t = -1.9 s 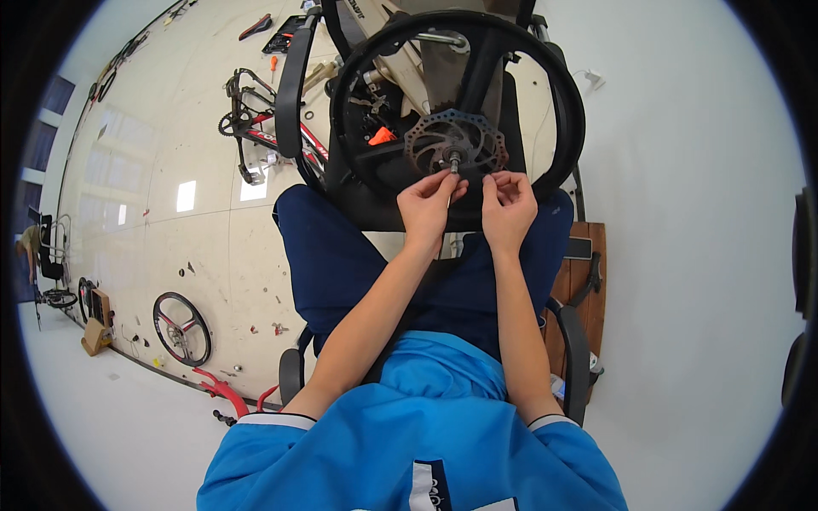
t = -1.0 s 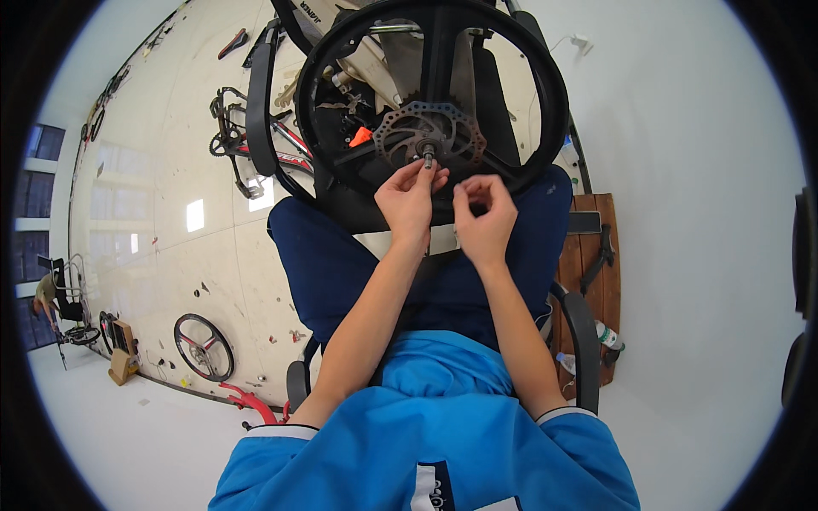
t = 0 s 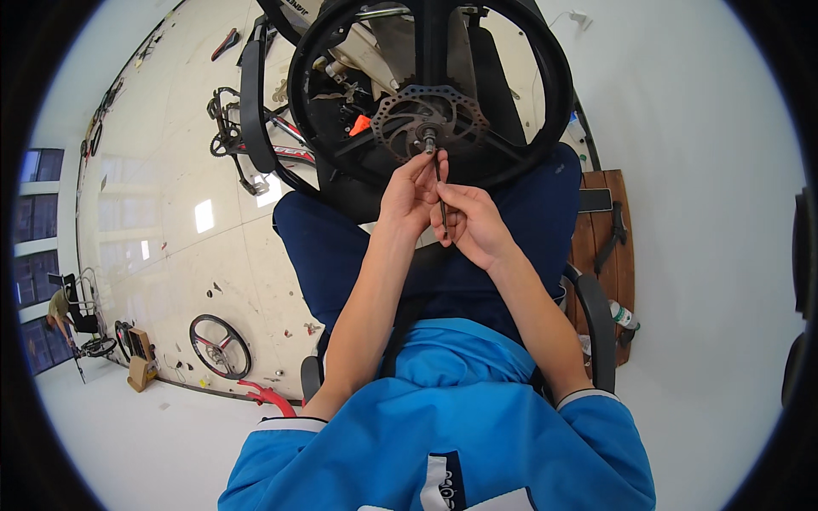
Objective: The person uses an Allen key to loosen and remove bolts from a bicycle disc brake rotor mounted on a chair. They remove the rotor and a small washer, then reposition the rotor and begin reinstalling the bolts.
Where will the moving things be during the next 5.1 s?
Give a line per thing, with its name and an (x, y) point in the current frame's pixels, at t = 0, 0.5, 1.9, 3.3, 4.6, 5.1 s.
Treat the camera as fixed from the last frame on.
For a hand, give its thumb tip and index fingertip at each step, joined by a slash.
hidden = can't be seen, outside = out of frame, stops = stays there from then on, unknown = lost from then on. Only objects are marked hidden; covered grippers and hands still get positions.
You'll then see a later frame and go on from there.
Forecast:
black L-shaped Allen key: (441, 202) (453, 200) (444, 204) (438, 203) (450, 200) (459, 195)
left hand: (428, 151)/(433, 150) (430, 149)/(433, 148) (409, 147)/(404, 147) stops
right hand: (446, 181)/(432, 200) (453, 181)/(441, 199) (442, 167)/(430, 183) (442, 163)/(424, 177) (444, 157)/(437, 166) (447, 154)/(434, 161)

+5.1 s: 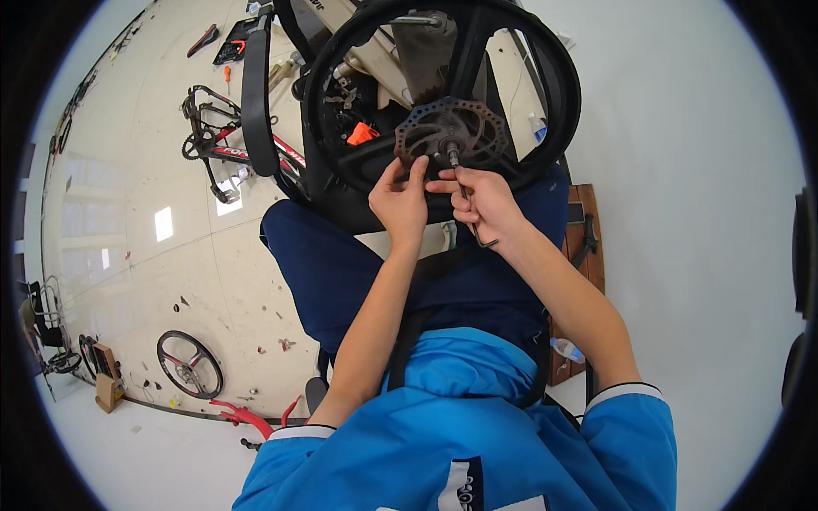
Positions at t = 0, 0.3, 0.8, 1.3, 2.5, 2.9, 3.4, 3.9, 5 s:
black L-shaped Allen key: (468, 208) (470, 209) (467, 211) (459, 206) (451, 212) (457, 209) (460, 209) (461, 200) (452, 202)
left hand: (422, 159)/(411, 157) (421, 158)/(414, 156) (422, 158)/(414, 156) (420, 159)/(412, 159) (445, 230)/(458, 228) (457, 221)/(462, 226) (450, 202)/(476, 200) (452, 192)/(470, 194) (442, 172)/(459, 170)
right hand: (457, 167)/(444, 174) (453, 169)/(452, 179) (456, 167)/(448, 177) (457, 164)/(442, 174) (453, 165)/(438, 167) (456, 174)/(446, 182) (460, 170)/(446, 182) (482, 157)/(498, 161) (479, 154)/(495, 156)

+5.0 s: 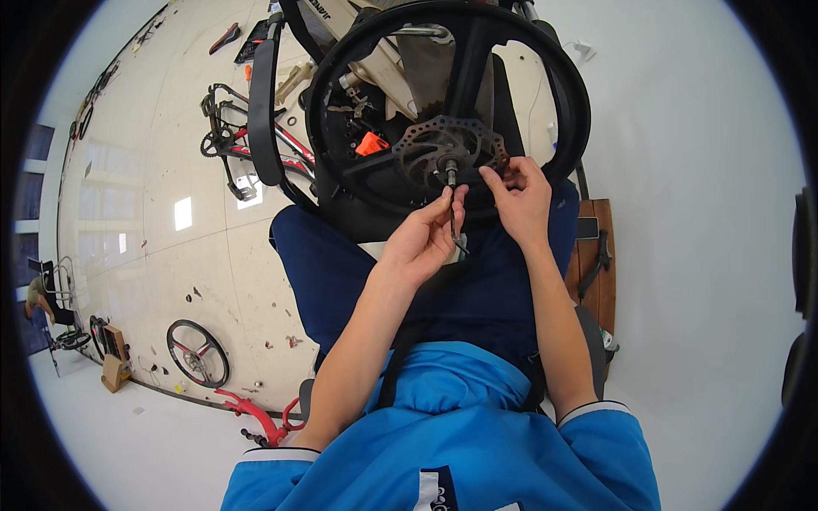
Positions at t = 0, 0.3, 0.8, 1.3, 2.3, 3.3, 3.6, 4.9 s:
left hand: (444, 189)/(461, 187) (448, 190)/(457, 198) (454, 189)/(467, 191) (449, 189)/(464, 186) (450, 186)/(458, 185) (448, 175)/(449, 177) (448, 171)/(448, 174) (399, 147)/(402, 142)
right hand: (484, 171)/(501, 173) (484, 173)/(501, 176) (484, 170)/(499, 170) (483, 170)/(499, 170) (487, 168)/(499, 175) (490, 164)/(497, 168) (494, 188)/(493, 194) (468, 247)/(458, 238)

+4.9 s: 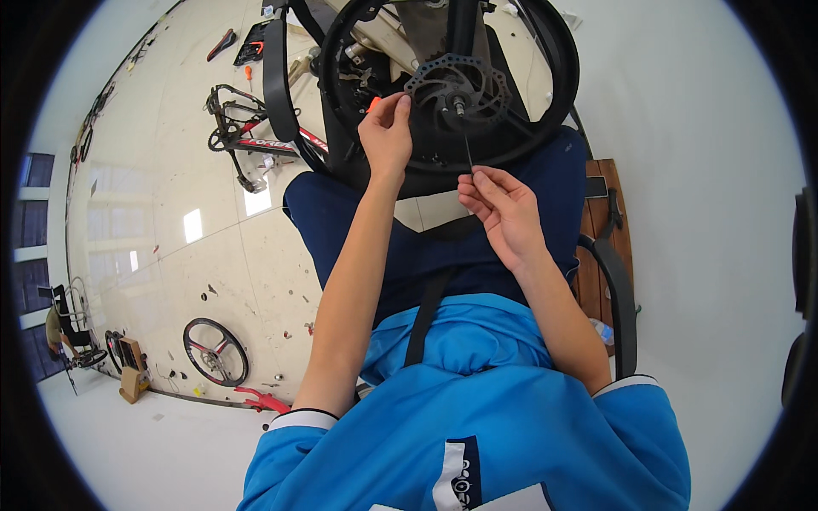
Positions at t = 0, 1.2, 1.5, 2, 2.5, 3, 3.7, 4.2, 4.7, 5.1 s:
black L-shaped Allen key: (470, 161) (482, 153) (472, 154) (479, 153) (471, 152) (467, 153) (470, 159) (468, 157) (461, 176) (451, 161)
left hand: (405, 98)/(407, 96) (420, 91)/(420, 90) (418, 91)/(418, 89) (419, 89)/(418, 89) (419, 89)/(419, 90) (420, 90)/(419, 89) (421, 89)/(419, 89) (412, 121)/(405, 123) (439, 167)/(433, 156) (443, 170)/(453, 181)
right hand: (481, 175)/(471, 170) (481, 180)/(479, 154) (474, 193)/(468, 153) (470, 192)/(477, 160) (480, 172)/(462, 165) (473, 183)/(473, 162) (469, 179)/(455, 191) (469, 185)/(460, 199) (483, 179)/(483, 176) (464, 135)/(467, 134)

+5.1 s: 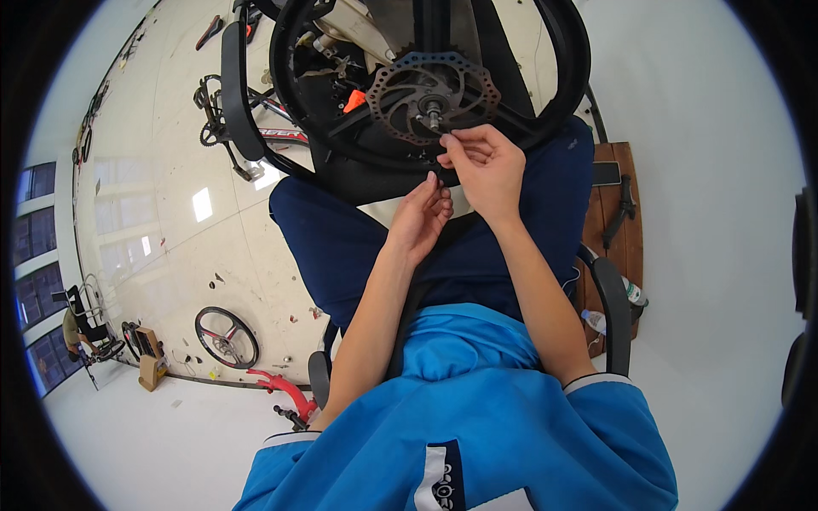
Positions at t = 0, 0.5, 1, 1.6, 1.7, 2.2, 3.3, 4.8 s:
black L-shaped Allen key: (436, 166) (439, 161) (415, 149) (398, 135) (401, 141) (399, 138) (435, 197) (464, 196)
left hand: (429, 173)/(441, 185) (438, 162)/(452, 175) (403, 143)/(400, 163) (380, 125)/(377, 143) (384, 134)/(385, 152) (380, 125)/(379, 143) (412, 198)/(401, 196) (414, 149)/(410, 143)
right hand: (448, 139)/(451, 137) (440, 134)/(445, 135) (434, 129)/(440, 136) (442, 121)/(442, 126) (440, 122)/(440, 126) (441, 126)/(441, 125) (465, 187)/(466, 187) (481, 187)/(484, 190)

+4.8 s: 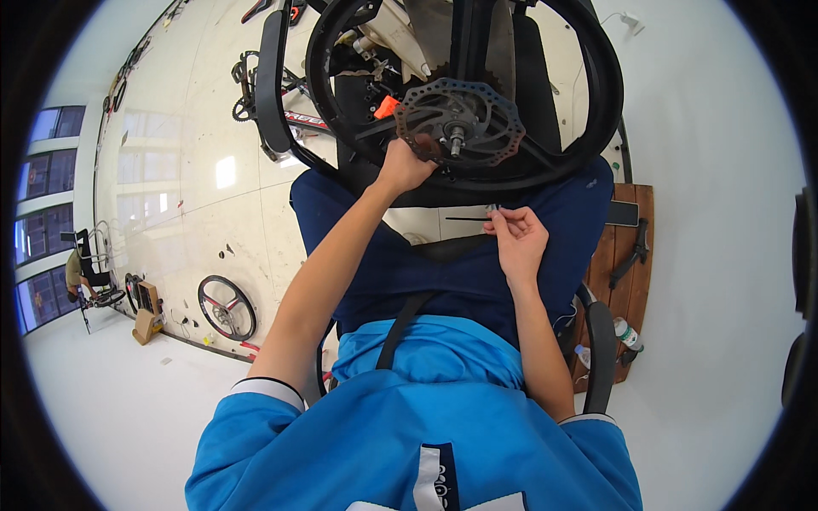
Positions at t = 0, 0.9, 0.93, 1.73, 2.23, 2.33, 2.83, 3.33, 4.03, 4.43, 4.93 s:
black L-shaped Allen key: (478, 218) (492, 221) (492, 221) (475, 179) (468, 181) (468, 177) (467, 171) (469, 177) (450, 189) stops
left hand: (439, 163)/(436, 156) (436, 135)/(435, 131) (436, 135)/(435, 132) (434, 132)/(438, 125) (436, 135)/(440, 129) (435, 136)/(441, 130) (436, 138)/(442, 130) (441, 138)/(442, 129) (440, 137)/(438, 132) (444, 137)/(448, 128) (443, 133)/(449, 126)
right hand: (496, 212)/(498, 216) (518, 226)/(523, 225) (518, 226)/(523, 225) (495, 212)/(509, 209) (486, 206)/(493, 205) (487, 205)/(495, 204) (484, 202)/(492, 204) (483, 211)/(493, 215) (450, 213)/(447, 209) (446, 208)/(449, 204) (450, 206)/(454, 204)

